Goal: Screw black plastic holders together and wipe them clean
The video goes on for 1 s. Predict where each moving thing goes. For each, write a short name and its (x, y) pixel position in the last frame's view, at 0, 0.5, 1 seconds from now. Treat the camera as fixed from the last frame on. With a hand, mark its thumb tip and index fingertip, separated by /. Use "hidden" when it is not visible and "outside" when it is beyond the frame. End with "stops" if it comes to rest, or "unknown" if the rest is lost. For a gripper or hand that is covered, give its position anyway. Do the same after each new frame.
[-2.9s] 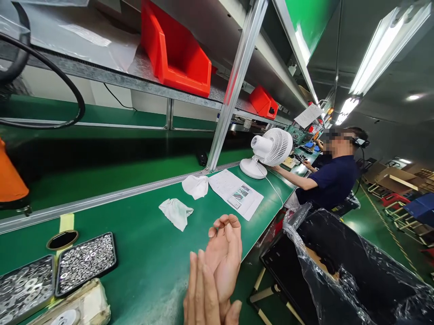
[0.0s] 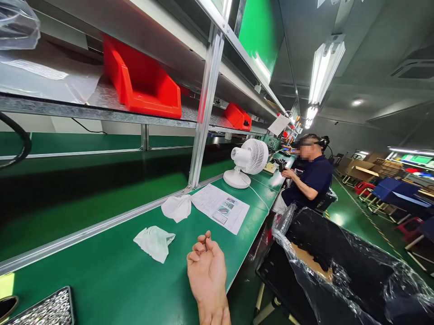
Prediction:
left hand: (200, 250)/(204, 235) (195, 253)/(201, 233) (191, 250)/(198, 232)

